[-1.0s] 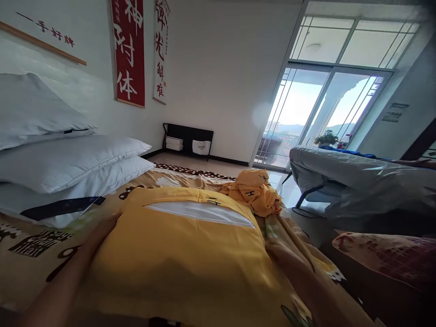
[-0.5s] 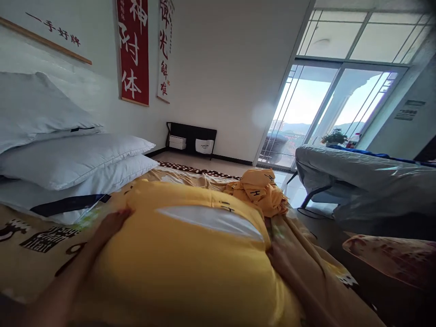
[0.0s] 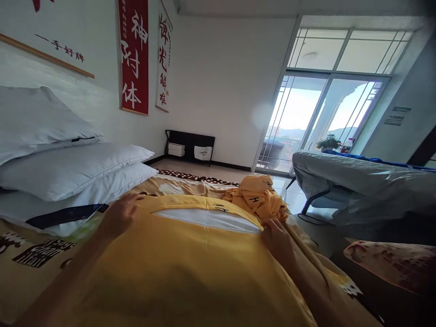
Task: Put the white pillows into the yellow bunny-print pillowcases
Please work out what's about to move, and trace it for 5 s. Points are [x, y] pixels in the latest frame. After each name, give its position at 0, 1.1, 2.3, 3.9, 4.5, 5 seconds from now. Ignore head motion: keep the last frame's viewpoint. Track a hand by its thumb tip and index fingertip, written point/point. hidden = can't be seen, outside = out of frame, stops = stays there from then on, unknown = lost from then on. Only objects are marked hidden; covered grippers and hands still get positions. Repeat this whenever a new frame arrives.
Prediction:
pillow in yellow pillowcase: [191, 254] [190, 253] [187, 253] [194, 258] [198, 267] [195, 275]
left hand: [138, 206]/[144, 198] [182, 212]/[184, 212] [177, 202]/[182, 202] [179, 234]/[172, 243] [179, 242]/[161, 247] [184, 247]/[163, 247]
right hand: [264, 230]/[259, 228] [236, 225]/[237, 231] unknown

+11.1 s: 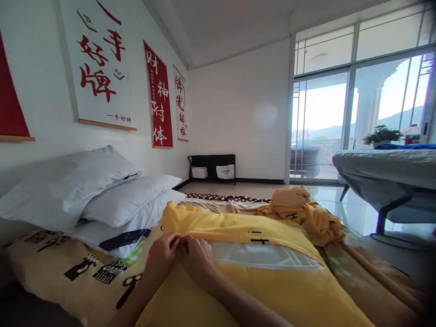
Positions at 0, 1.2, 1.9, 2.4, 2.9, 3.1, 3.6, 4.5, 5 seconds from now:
pillow in yellow pillowcase: [237, 267] [237, 265] [237, 264] [237, 266] [237, 266] [235, 267] [232, 268] [231, 258] [229, 262]
left hand: [179, 238]/[183, 241] [176, 240]/[176, 248] [176, 242]/[182, 239] [177, 242]/[181, 250] [177, 245]/[181, 249] [173, 244]/[177, 247] [175, 246]/[177, 252] [179, 241]/[180, 246] [222, 255]/[228, 248]
right hand: [183, 245]/[181, 248] [188, 248]/[184, 243] [187, 246]/[184, 244] [185, 246]/[182, 247] [188, 250]/[186, 250] [199, 246]/[198, 252] [215, 251]/[215, 256] [244, 250]/[244, 259] [240, 251]/[241, 262]

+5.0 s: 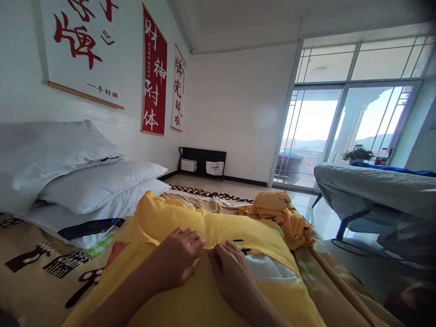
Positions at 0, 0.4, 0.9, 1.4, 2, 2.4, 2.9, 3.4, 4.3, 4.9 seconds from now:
pillow in yellow pillowcase: [201, 265] [196, 272] [191, 273] [188, 271] [188, 273] [188, 273] [185, 278] [190, 274] [189, 273] [192, 271]
left hand: [195, 257]/[202, 249] [191, 249]/[192, 254] [192, 256]/[196, 260] [190, 255]/[196, 259] [187, 252]/[193, 257] [192, 255]/[195, 260] [282, 291]/[283, 288] [307, 313]/[302, 307] [284, 291]/[288, 292] [293, 317]/[292, 310]
right hand: [215, 254]/[214, 266] [207, 259]/[205, 272] [229, 261]/[226, 272] [250, 265]/[249, 277] [289, 273]/[289, 285] [299, 290]/[293, 296] [304, 309]/[298, 315] [321, 326]/outside outside outside

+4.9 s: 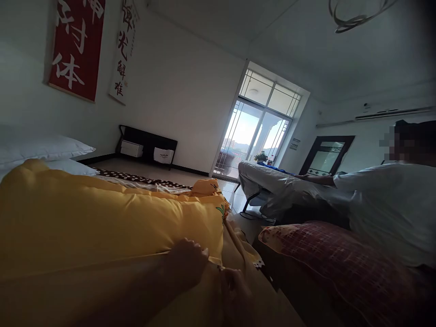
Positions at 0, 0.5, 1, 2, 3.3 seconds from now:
left hand: [198, 267]/[198, 262] [207, 263]/[205, 268] [211, 264]/[210, 269] [209, 264]/[209, 269] [208, 260]/[208, 264]
right hand: [222, 273]/[220, 283] [222, 275]/[222, 286] [221, 263]/[220, 274] [220, 257]/[223, 273] [233, 264]/[232, 276]

